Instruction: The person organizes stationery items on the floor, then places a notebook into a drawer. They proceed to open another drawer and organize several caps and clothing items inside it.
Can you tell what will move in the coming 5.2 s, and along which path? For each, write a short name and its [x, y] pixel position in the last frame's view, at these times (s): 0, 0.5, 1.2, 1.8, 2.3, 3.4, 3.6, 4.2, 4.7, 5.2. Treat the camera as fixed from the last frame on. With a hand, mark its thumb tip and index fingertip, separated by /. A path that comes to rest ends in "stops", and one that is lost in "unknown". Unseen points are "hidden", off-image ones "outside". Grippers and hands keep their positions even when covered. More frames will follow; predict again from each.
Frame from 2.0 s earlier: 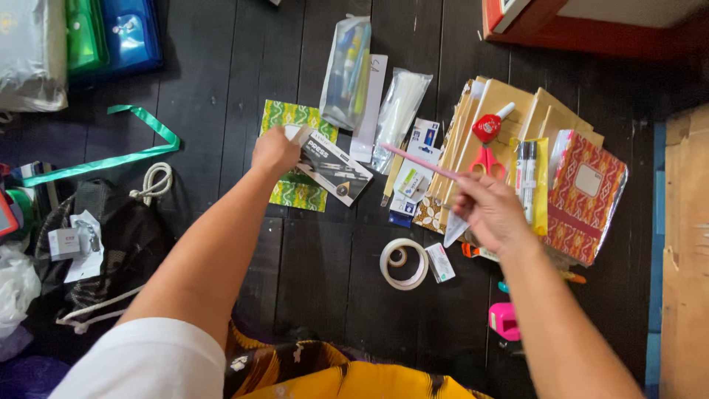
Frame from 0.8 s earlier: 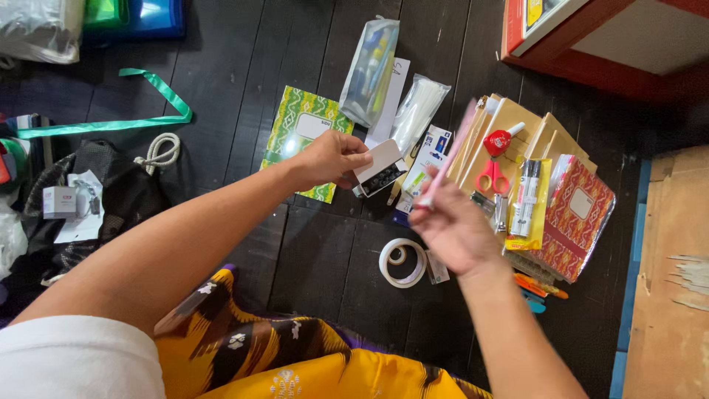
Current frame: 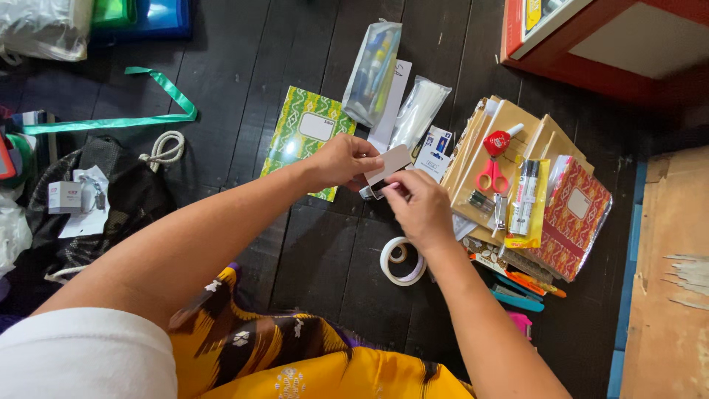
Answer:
black and white pen box: [384, 173] [385, 174] [381, 172] [378, 175] [372, 183] [386, 187] [383, 191] [392, 197] [422, 198] [392, 215]
left hand: [381, 161]/[381, 169] [380, 161]/[380, 169] [378, 161]/[379, 168] [376, 164]/[376, 171] [369, 162]/[364, 170] [355, 182]/[361, 165] [360, 174]/[357, 159] [354, 190]/[355, 183] [347, 162]/[350, 158] [343, 154]/[338, 146]
right hand: [385, 188]/[389, 179] [379, 194]/[384, 180] [374, 199]/[376, 196] [370, 201]/[371, 198] [395, 189]/[397, 167] [391, 177]/[396, 167] [388, 180]/[393, 165] [389, 187]/[388, 170] [427, 177]/[430, 173] [546, 279]/[548, 276]

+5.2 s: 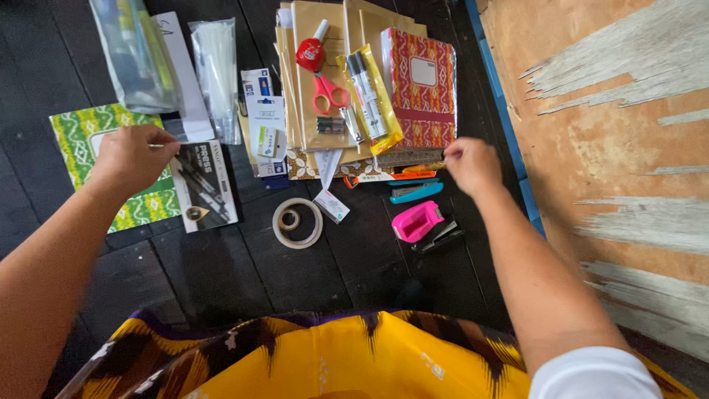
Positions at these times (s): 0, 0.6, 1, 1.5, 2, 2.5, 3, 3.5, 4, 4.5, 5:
black and white pen box: [204, 185] [200, 229] stops
yellow pack of markers: [370, 98] [370, 98] [376, 122] [334, 139] [267, 154] [279, 174] [279, 179] [246, 180] stops
red patterned notebook pack: [421, 89] [421, 89] [421, 89] [421, 89] [423, 124] [434, 118] [445, 118] [425, 134] [411, 115] [365, 112] [76, 131]
left hand: [175, 146]/[169, 140] [322, 195]/[321, 186] [317, 169]/[312, 168] [326, 169]/[332, 174] [279, 166]/[282, 170] [284, 187]/[271, 176] [285, 189]/[262, 176] [300, 188]/[294, 180] [307, 178]/[305, 173] [289, 139]/[301, 134] [23, 168]/[42, 92]
right hand: [445, 154]/[446, 151] [419, 188]/[416, 176] [378, 149]/[404, 126] [343, 162]/[342, 162] [440, 147]/[457, 141] [431, 166]/[444, 159] [428, 141]/[462, 121] [424, 171]/[439, 174] [433, 140]/[433, 143] [411, 146]/[391, 135] [256, 148]/[258, 114]

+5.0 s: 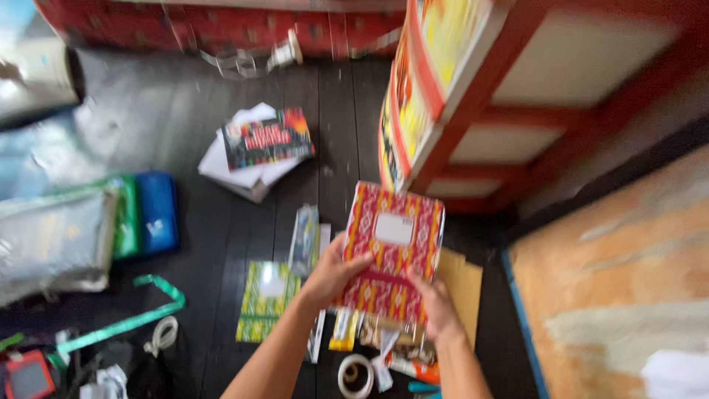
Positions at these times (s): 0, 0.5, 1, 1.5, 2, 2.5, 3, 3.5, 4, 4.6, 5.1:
red patterned notebook pack: [390, 253] [361, 216] [381, 153] [417, 124] [362, 180] [378, 139] [391, 148] [394, 214] [389, 187] outside [378, 6]
Batman plastic drawer: hidden outside outside outside outside outside outside [432, 46] outside outside outside
left hand: [372, 253]/[371, 236] [307, 192]/[331, 192] [311, 123]/[338, 136] [341, 28]/[388, 74] outside/[409, 15] [389, 25]/[399, 65] [400, 72]/[414, 105] [394, 43]/[405, 74] [396, 21]/[407, 53] [281, 23]/[305, 58] [246, 11]/[274, 57]
right hand: [412, 270]/[405, 259] [408, 214]/[393, 205] [425, 199]/[423, 168] [466, 167]/[462, 144] [382, 230]/[398, 221] [397, 201]/[417, 203] [411, 225]/[423, 220] [405, 253]/[401, 244] [401, 226]/[396, 222] [391, 20]/[364, 42] [391, 18]/[392, 27]

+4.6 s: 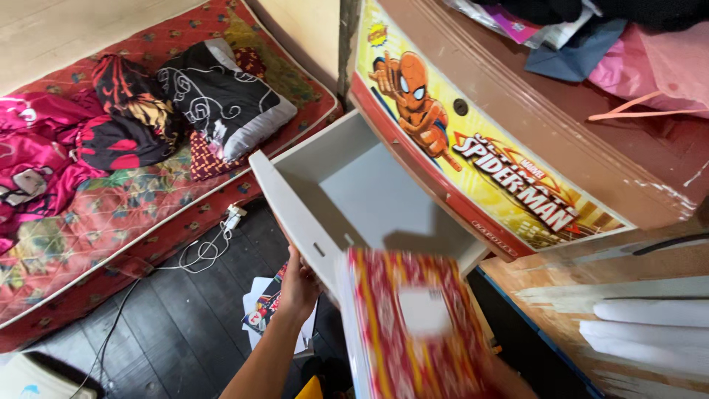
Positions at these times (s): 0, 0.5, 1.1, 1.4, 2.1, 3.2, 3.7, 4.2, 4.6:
red patterned notebook pack: [413, 329] [364, 208] [371, 194] [366, 189] [367, 188] hidden hidden hidden hidden
Batman plastic drawer: [360, 211] [349, 245] [349, 250] [346, 239] [351, 244] [399, 221] [417, 232] [417, 232] hidden
Spider-Man plastic drawer: [476, 155] [476, 155] [476, 155] [476, 155] [476, 155] [476, 155] [444, 171] [426, 187] [386, 205]
left hand: [292, 248]/[319, 252] [274, 270]/[303, 271] [277, 284]/[277, 279] [284, 295]/[274, 281] [308, 277]/[292, 261] [378, 196]/[396, 201] [390, 159]/[398, 175] [391, 164]/[402, 181] [313, 225]/[338, 229]
right hand: [474, 336]/[443, 325] [377, 209]/[371, 202] [379, 204]/[388, 204] [381, 203]/[385, 205] [462, 256]/[457, 249] [549, 299]/[543, 282] [605, 276]/[606, 253] [610, 166]/[633, 138] [614, 155]/[632, 122]

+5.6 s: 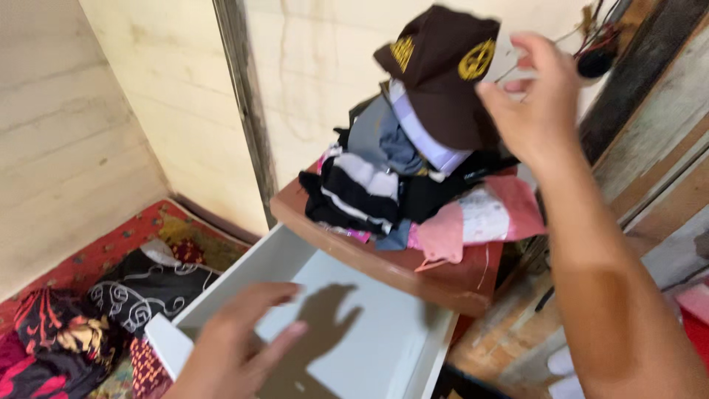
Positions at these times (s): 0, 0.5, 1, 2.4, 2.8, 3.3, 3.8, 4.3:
Spider-Man plastic drawer: [321, 332] [321, 332] [318, 357] [301, 349] [330, 341] stops
brown cap with yellow emblem: [445, 72] [437, 68] hidden [311, 281] [325, 297] stops
lavender checkered cap: [427, 135] [427, 135] [427, 135] [427, 135] [429, 112] [443, 103] [476, 76] [490, 97]
black cap with gold trim: hidden hidden hidden hidden hidden [431, 139] [452, 108] [485, 91]
left hand: [293, 327]/[285, 294] [361, 132]/[366, 128] outside/[281, 398] outside [358, 190]/[363, 177] [387, 158]/[385, 139] [388, 156]/[378, 144] [394, 140]/[375, 133]
right hand: [483, 89]/[513, 43] [458, 46]/[476, 24] unknown

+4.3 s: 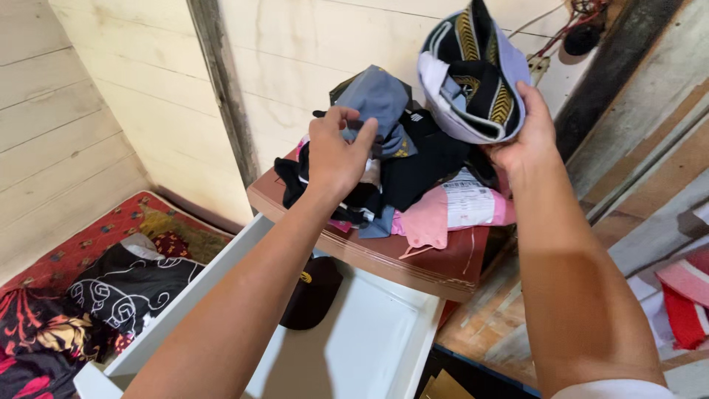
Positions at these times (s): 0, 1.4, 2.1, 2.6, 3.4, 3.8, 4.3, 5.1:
Spider-Man plastic drawer: [310, 338] [310, 338] [310, 338] [305, 357] [297, 375] stops
lavender checkered cap: [479, 75] [202, 208] [174, 252] [184, 268] [236, 292] [288, 294] [293, 292] [314, 382]
black cap with gold trim: [474, 69] hidden hidden hidden [206, 284] [278, 311] [278, 310] [196, 293]
flat black wallet: hidden [424, 141] [373, 272] [346, 291] stops
left hand: [375, 125]/[355, 117] [158, 219]/[224, 192] [158, 277]/[198, 255] [170, 294]/[200, 271] [248, 325]/[202, 279] [229, 295]/[227, 272] [229, 293]/[244, 288] [144, 278]/[159, 261]
right hand: [520, 84]/[493, 81] [448, 155]/[465, 129] [377, 278]/[381, 272] outside [296, 301]/[310, 254] [309, 292]/[312, 243] [323, 270]/[314, 265] [302, 362]/[302, 340]

